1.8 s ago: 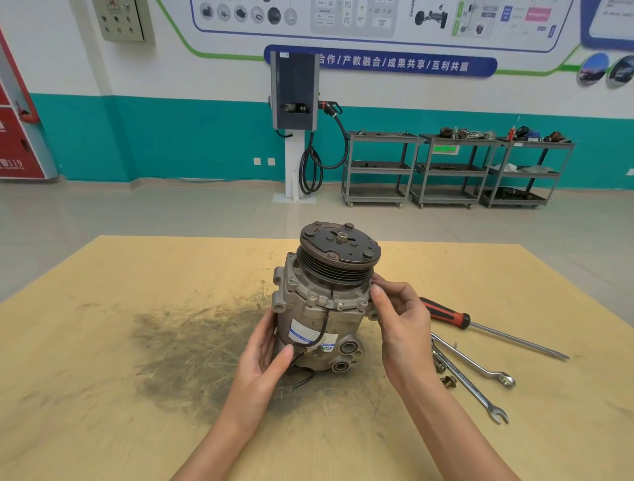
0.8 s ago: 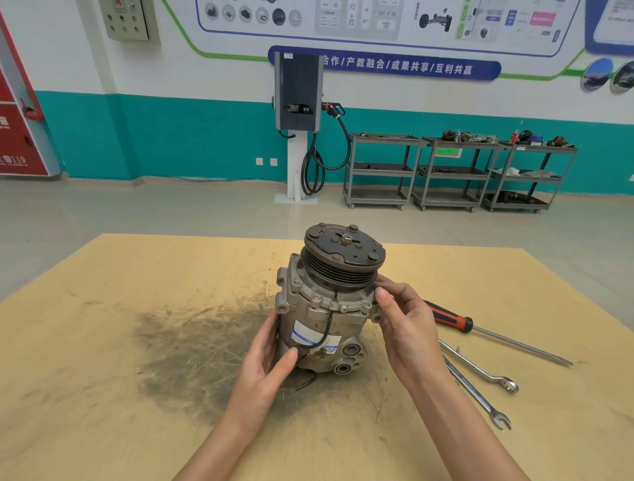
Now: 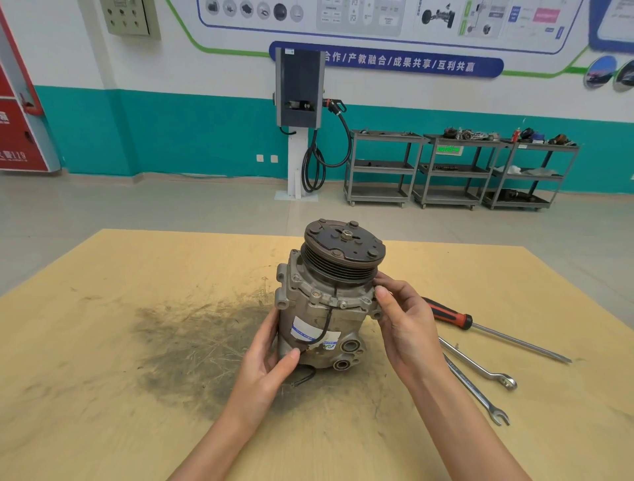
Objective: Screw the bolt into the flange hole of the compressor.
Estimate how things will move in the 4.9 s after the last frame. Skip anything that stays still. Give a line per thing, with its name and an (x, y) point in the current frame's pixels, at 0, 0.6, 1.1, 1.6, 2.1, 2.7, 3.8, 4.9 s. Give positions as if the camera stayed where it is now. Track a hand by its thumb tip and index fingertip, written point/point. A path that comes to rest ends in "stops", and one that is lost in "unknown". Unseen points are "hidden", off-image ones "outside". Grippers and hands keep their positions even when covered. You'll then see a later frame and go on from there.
short hex flange bolt: (448, 384) (448, 384) (448, 384) (448, 384) (448, 384) (443, 383) (371, 288) hidden
right hand: (372, 290)/(373, 284) (443, 336)/(441, 338) (433, 362)/(445, 365) (438, 370)/(454, 368) (441, 344)/(433, 338) (441, 397)/(431, 385) (372, 289)/(371, 285) (318, 429)/(320, 385)

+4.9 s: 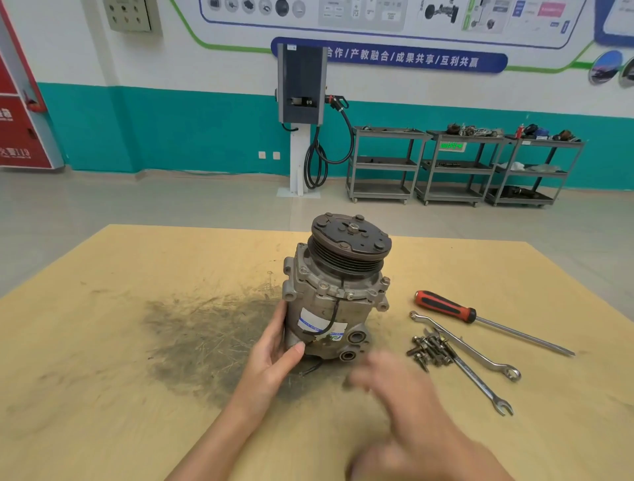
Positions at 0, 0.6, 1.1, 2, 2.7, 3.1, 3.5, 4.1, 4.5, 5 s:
short hex flange bolt: hidden hidden (351, 412) (379, 281) (373, 287) stops
right hand: (326, 416)/(328, 374) outside (340, 409)/(345, 395) (375, 278)/(380, 277) (362, 289)/(375, 285) (372, 289)/(368, 284) (374, 284)/(370, 281) (364, 283)/(376, 285) (365, 285)/(375, 284) (367, 285)/(370, 282)

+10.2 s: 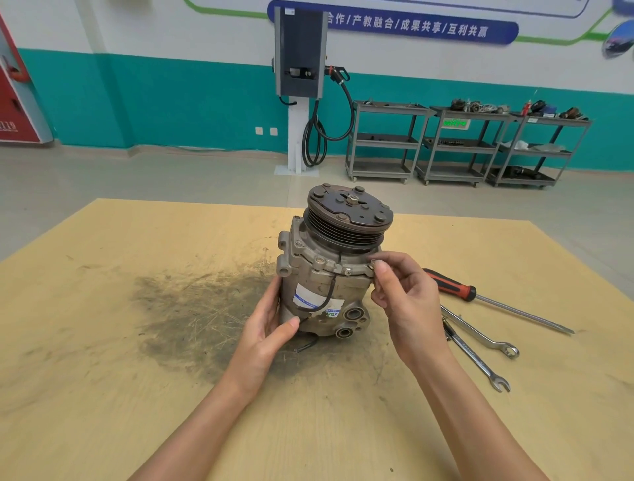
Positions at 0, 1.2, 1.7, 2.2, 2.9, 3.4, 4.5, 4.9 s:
right hand: (375, 262)/(368, 258) (374, 262)/(365, 256) (372, 261)/(368, 258) (369, 261)/(370, 260) (372, 262)/(370, 260) (368, 261)/(369, 262) (363, 258)/(365, 260) (462, 333)/(471, 330)

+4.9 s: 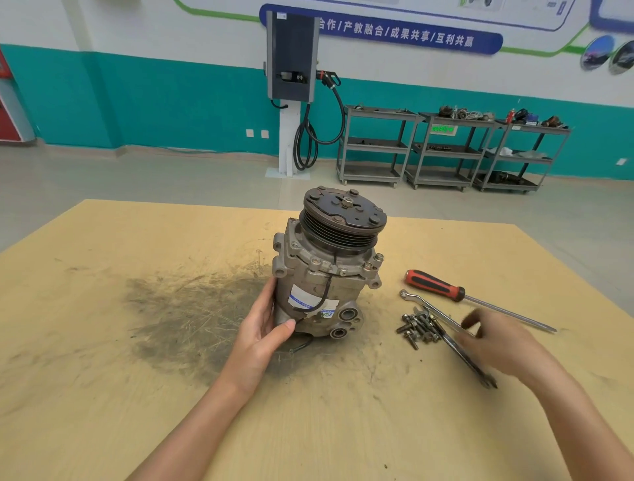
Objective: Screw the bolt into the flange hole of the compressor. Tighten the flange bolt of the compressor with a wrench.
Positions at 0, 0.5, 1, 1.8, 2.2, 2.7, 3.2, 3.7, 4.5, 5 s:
silver open-ended wrench: (460, 351) (456, 335) (476, 258) (415, 241) (441, 270) (453, 273) (420, 243) (445, 280) (448, 271) (434, 251)
right hand: (452, 333)/(461, 330) (451, 340)/(467, 337) (463, 257)/(460, 258) (417, 227)/(410, 238) (441, 255)/(423, 264) (444, 256)/(427, 264) (430, 228)/(417, 242) (441, 265)/(425, 273) (452, 252)/(427, 264) (439, 235)/(425, 248)

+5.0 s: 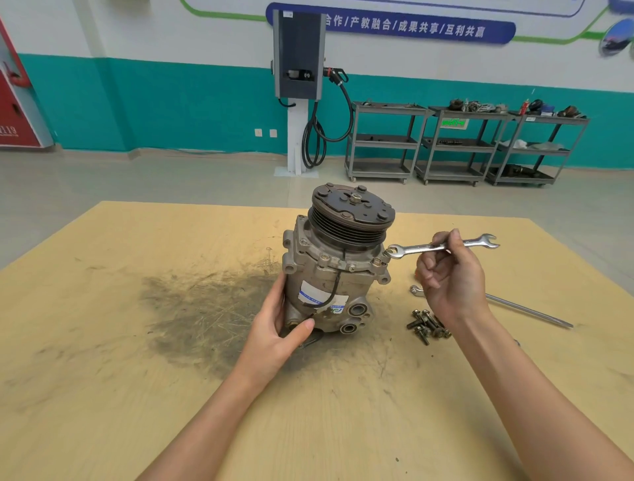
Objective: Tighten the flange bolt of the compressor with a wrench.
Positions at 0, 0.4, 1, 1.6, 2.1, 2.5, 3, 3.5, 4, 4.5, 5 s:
silver open-ended wrench: (443, 246) (425, 240) (428, 239) (440, 254) (429, 247) (412, 239) (421, 242) (417, 242) (450, 244) (435, 253) (415, 240)
right hand: (449, 230)/(435, 244) (428, 225)/(418, 238) (432, 223)/(423, 235) (445, 240)/(431, 253) (432, 233)/(422, 245) (412, 223)/(408, 236) (424, 227)/(416, 239) (415, 227)/(411, 238) (454, 222)/(440, 240) (441, 232)/(422, 250) (417, 219)/(406, 237)

